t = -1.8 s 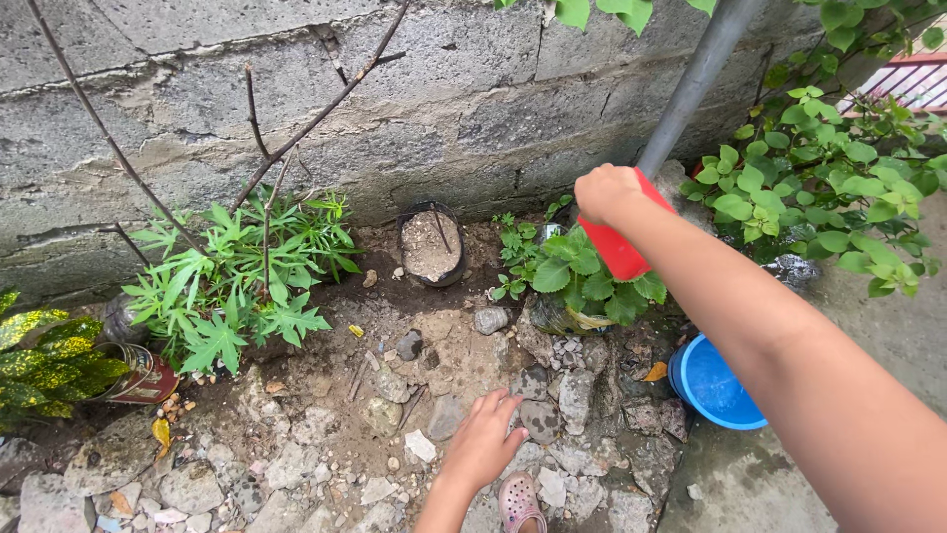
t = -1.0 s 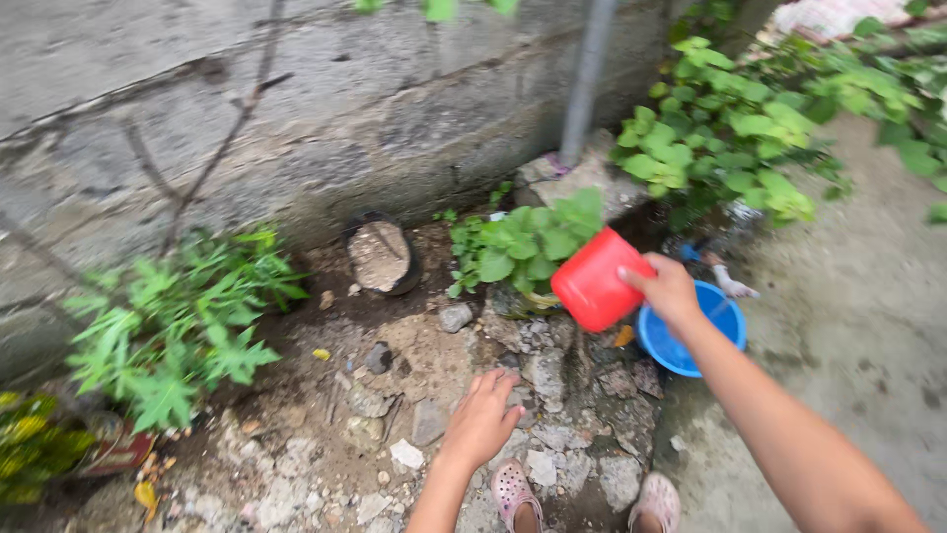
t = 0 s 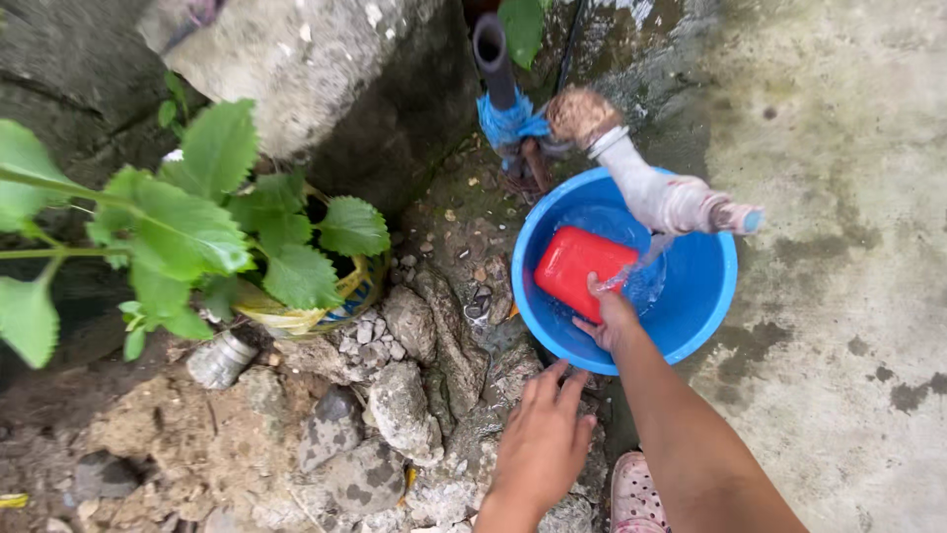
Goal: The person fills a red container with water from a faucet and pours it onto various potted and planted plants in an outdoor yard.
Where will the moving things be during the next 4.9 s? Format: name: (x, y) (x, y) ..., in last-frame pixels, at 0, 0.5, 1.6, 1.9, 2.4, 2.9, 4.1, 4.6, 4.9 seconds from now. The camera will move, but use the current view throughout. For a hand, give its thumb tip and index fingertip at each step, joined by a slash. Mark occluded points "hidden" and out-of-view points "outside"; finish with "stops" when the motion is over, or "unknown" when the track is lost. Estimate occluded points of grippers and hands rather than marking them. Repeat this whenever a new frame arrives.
red plastic container: (584, 272) (608, 284) hidden hidden hidden hidden hidden hidden hidden
left hand: (585, 421)/(574, 371) (559, 510)/(546, 460) unknown
right hand: (591, 277)/(590, 278) (612, 291)/(627, 282) unknown

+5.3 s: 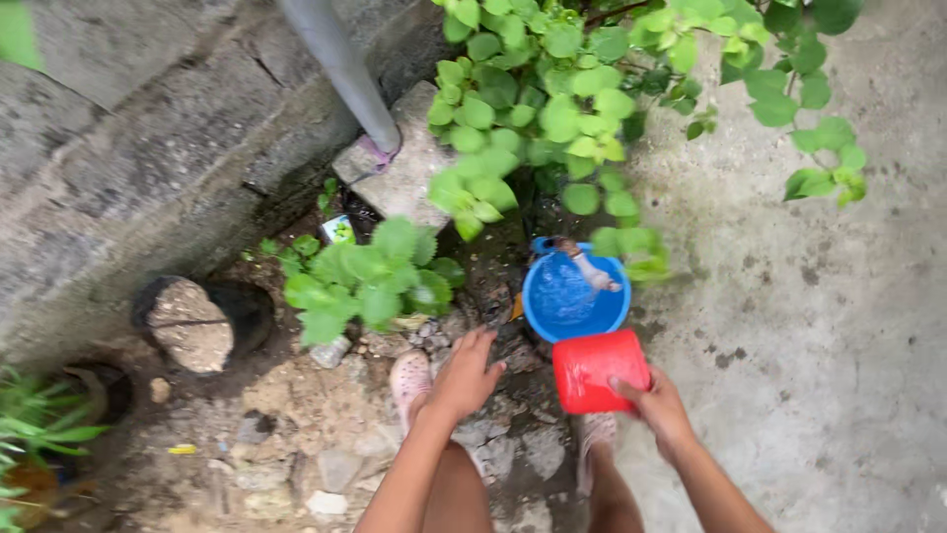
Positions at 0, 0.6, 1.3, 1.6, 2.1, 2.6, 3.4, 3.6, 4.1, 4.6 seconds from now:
red plastic container: (599, 372) (582, 317) (560, 293) (582, 296) (627, 359) outside hidden hidden hidden hidden
left hand: (501, 364)/(491, 329) (583, 398)/(570, 373) (554, 414)/(542, 394) (575, 440)/(553, 415) (556, 530)/(527, 495) outside unknown
right hand: (611, 375)/(615, 367) (596, 318)/(596, 313) (562, 300)/(569, 296) (581, 300)/(587, 295) (640, 380)/(642, 372) outside unknown

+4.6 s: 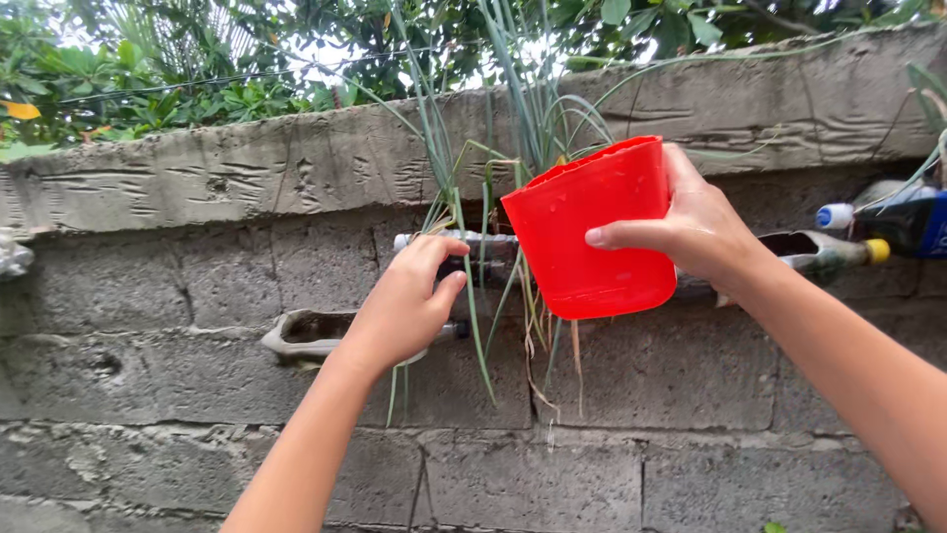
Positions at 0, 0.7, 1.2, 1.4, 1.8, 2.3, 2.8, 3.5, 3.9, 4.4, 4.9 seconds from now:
red plastic container: (593, 230) (579, 201) (554, 184) (564, 186) (588, 180) (603, 176) (550, 169) (553, 183) (771, 236) outside outside
left hand: (464, 275)/(462, 251) (469, 229)/(484, 215) (470, 219)/(479, 208) (480, 218)/(487, 206) (494, 217)/(501, 210) (490, 216)/(507, 210) (474, 215)/(485, 209) (488, 223)/(486, 214) (628, 274)/(618, 260) (872, 303)/(861, 283) (930, 244)/outside
right hand: (601, 238)/(625, 156) (569, 210)/(598, 134) (533, 186)/(573, 128) (541, 188)/(581, 129) (560, 184)/(606, 124) (573, 184)/(616, 113) (521, 178)/(560, 111) (535, 186)/(581, 119) (749, 229)/(798, 164) outside outside

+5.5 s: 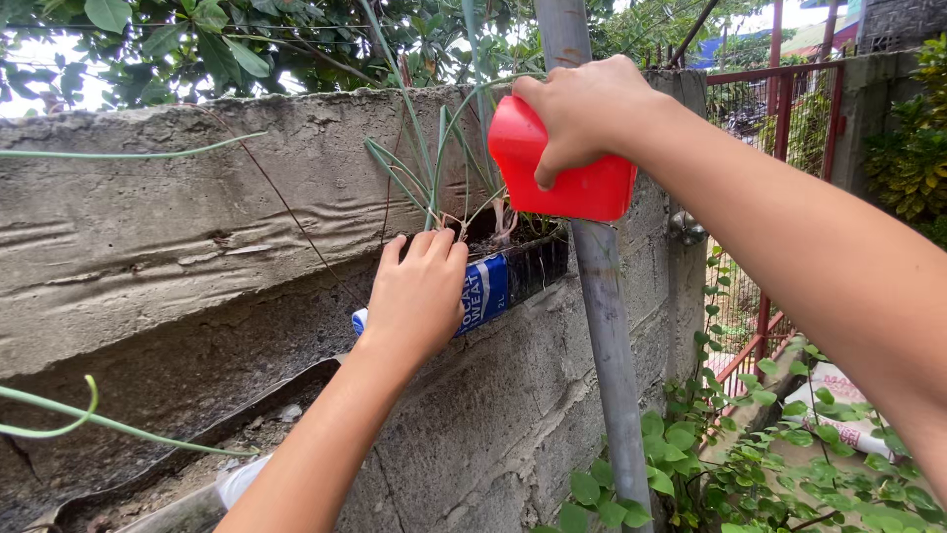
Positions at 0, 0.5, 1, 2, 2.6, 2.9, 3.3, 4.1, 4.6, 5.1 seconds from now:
red plastic container: (561, 166) (564, 153) (476, 149) (657, 449) outside outside hidden hidden outside outside
left hand: (447, 300)/(452, 259) (444, 284)/(453, 251) (430, 273)/(445, 243) outside/(539, 456) outside outside unknown
right hand: (551, 191)/(529, 92) (569, 186)/(521, 106) (509, 194)/(440, 107) (664, 482)/(678, 343) outside outside unknown

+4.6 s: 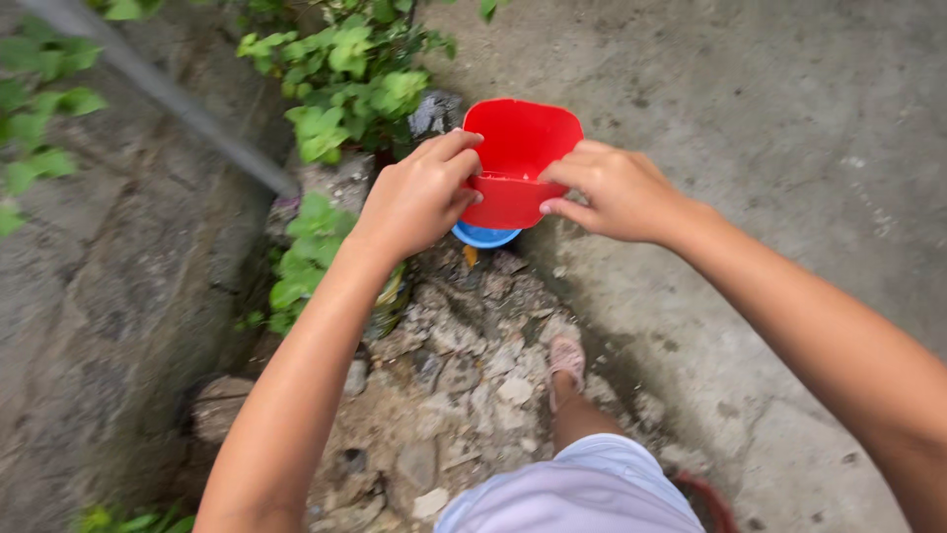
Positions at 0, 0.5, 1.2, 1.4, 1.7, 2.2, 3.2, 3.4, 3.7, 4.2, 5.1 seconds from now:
red plastic container: (518, 163) (613, 102) (573, 55) (551, 98) (509, 174) (477, 229) (510, 159) (533, 148) (493, 227) (218, 472) hidden
left hand: (472, 200)/(466, 177) (588, 130)/(580, 116) (560, 68)/(549, 53) (545, 105)/(515, 95) (534, 169)/(509, 175) (535, 242)/(523, 247) (561, 166)/(529, 175) (558, 151)/(530, 157) (531, 230)/(521, 242) (269, 499)/(238, 524) unknown
right hand: (550, 214)/(547, 190) (639, 120)/(634, 110) (591, 69)/(582, 56) (563, 111)/(555, 105) (519, 170)/(511, 166) (483, 229)/(480, 231) (528, 152)/(520, 153) (548, 139)/(539, 139) (516, 190)/(511, 196) (254, 426)/(209, 429) unknown

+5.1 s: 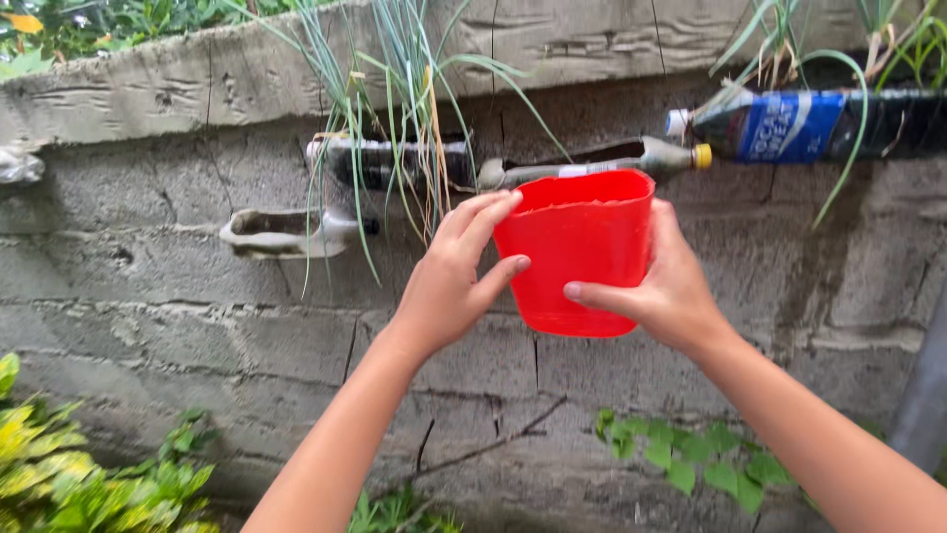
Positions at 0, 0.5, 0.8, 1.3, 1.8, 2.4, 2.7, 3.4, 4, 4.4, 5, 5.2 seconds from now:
red plastic container: (577, 252) (567, 116) (485, 90) (485, 85) (548, 93) (904, 70) (907, 25) outside (897, 7) outside outside outside
left hand: (521, 267)/(511, 199) (402, 145)/(400, 119) (388, 142)/(390, 117) (389, 141)/(396, 119) (494, 156)/(495, 142) (730, 148)/(741, 119) (735, 144)/(748, 116) (770, 142)/(779, 113) (769, 140)/(773, 114) (770, 135)/(777, 108) (764, 156)/(778, 120) (777, 232)/(803, 190)
right hand: (572, 294)/(612, 206) (564, 141)/(604, 65) (478, 108)/(517, 49) (468, 97)/(504, 36) (544, 100)/(585, 49) (872, 93)/outside (873, 57)/outside (939, 53)/outside (879, 58)/outside outside (887, 41)/outside outside

